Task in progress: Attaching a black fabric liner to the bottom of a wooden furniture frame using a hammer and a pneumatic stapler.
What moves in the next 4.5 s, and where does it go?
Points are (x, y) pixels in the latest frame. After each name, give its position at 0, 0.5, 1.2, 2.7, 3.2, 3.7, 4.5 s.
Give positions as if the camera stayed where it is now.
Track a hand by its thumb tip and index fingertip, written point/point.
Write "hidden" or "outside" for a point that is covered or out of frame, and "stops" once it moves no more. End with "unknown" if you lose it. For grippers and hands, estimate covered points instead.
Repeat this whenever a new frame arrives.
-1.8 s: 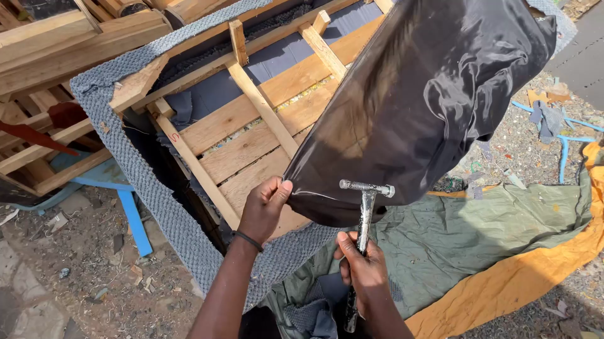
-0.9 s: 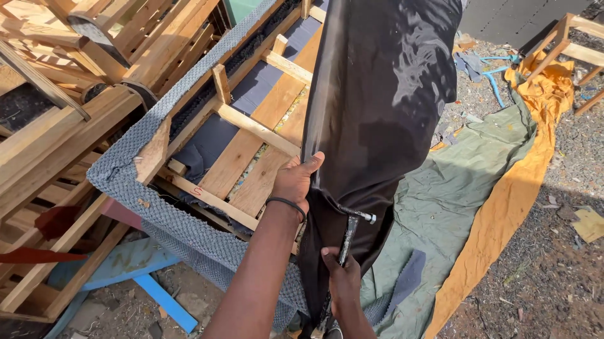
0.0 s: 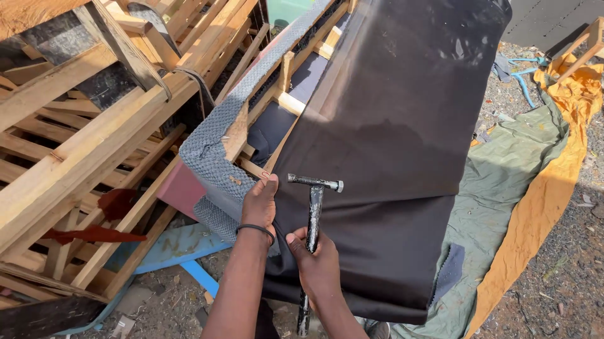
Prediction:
metal hammer with bolt head: (312, 231) (243, 197) (211, 178) (221, 162) hidden hidden (190, 141)
black fabric liner: (392, 141) (340, 102) (341, 93) (304, 93) (295, 87) (306, 83) (290, 98)
left hand: (275, 176)/(273, 174) (206, 156)/(208, 173) (179, 148)/(186, 156) (188, 163)/(190, 170) stops
right hand: (290, 237)/(294, 245) (218, 211)/(225, 214) (188, 193)/(195, 195) (205, 177)/(218, 170) unknown

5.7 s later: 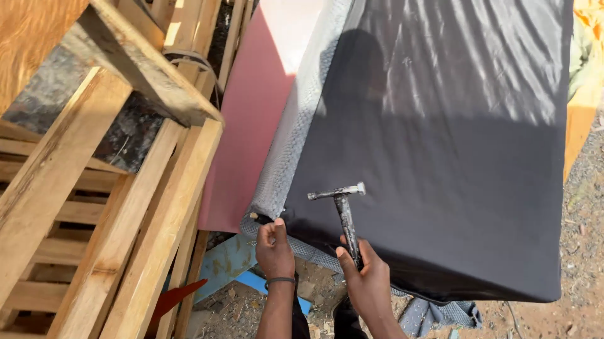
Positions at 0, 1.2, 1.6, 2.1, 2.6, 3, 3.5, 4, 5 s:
metal hammer with bolt head: (349, 231) outside outside outside outside outside outside outside outside
black fabric liner: (444, 122) (533, 136) (548, 113) (519, 83) (596, 41) outside outside outside outside
left hand: (282, 219)/(285, 225) (572, 306)/(534, 279) outside/(565, 252) (582, 214)/(541, 217) outside outside outside outside unknown
right hand: (344, 246)/(351, 231) outside outside outside outside outside outside outside outside

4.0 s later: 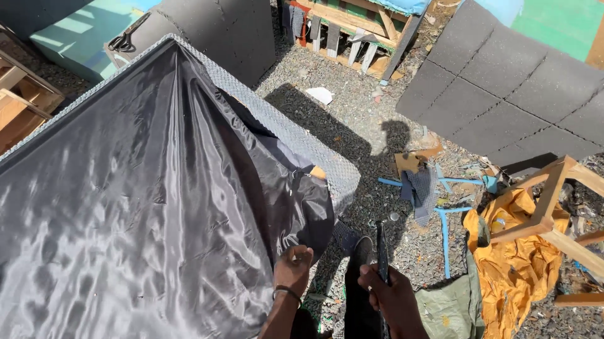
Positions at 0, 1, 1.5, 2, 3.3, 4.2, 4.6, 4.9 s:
metal hammer with bolt head: (382, 264) (331, 164) (364, 147) (365, 151) (360, 168) (361, 174) (359, 179) (364, 172)
black fabric liner: (132, 235) (196, 158) (179, 159) (196, 146) (224, 134) (207, 135) (200, 136) (212, 132)
right hand: (366, 266)/(365, 275) (327, 172)/(332, 178) (350, 160)/(350, 157) (355, 159)/(356, 165) (348, 172)/(350, 177) (351, 183)/(356, 189) (349, 185)/(351, 190) (353, 181)/(356, 187)

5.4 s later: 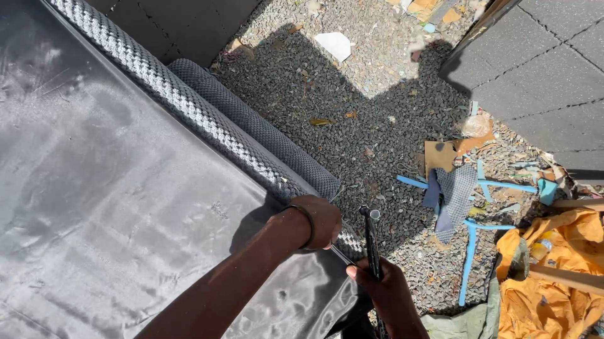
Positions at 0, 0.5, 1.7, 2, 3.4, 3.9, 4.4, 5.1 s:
metal hammer with bolt head: (373, 252) (374, 252) (375, 249) (379, 252) hidden (428, 235) (419, 254) (410, 246)
black fabric liner: (104, 217) (109, 210) (77, 244) (104, 313) outside outside outside outside
left hand: (324, 240)/(331, 243) (323, 230)/(284, 190) (353, 245)/(314, 213) (371, 251)/(318, 215) (381, 257)/(322, 208) stops
right hand: (351, 269)/(357, 275) (353, 266)/(360, 278) (356, 257)/(356, 263) (362, 263)/(368, 266) unknown

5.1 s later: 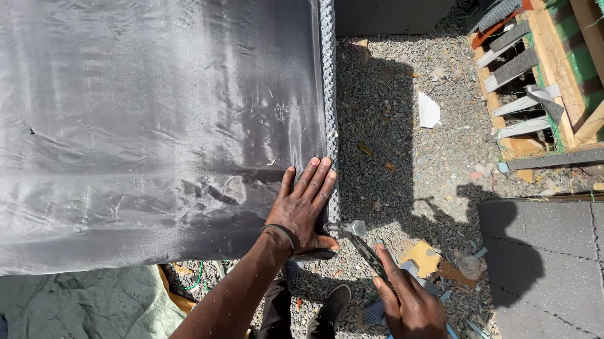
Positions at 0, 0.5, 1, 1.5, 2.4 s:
metal hammer with bolt head: (370, 257) (362, 262) (386, 255) (412, 248) (367, 203)
black fabric liner: (137, 127) (148, 123) (143, 103) (131, 108) (133, 122)
left hand: (340, 251)/(334, 172) (340, 253)/(333, 173) (342, 250)/(336, 170) (343, 224)/(333, 166) (333, 207)/(328, 163)

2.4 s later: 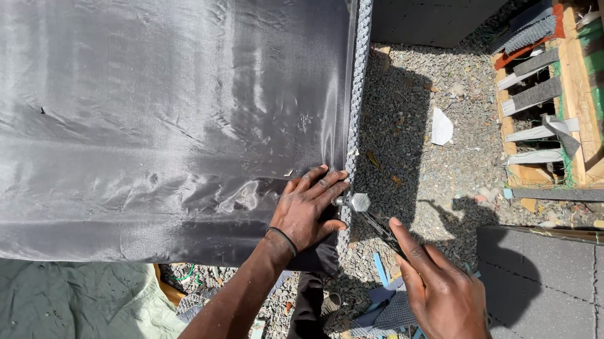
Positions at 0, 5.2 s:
metal hammer with bolt head: (387, 237) outside
black fabric liner: (151, 122) outside
left hand: (348, 233)/(347, 186) (377, 3)/outside
right hand: (399, 265)/(396, 228) outside

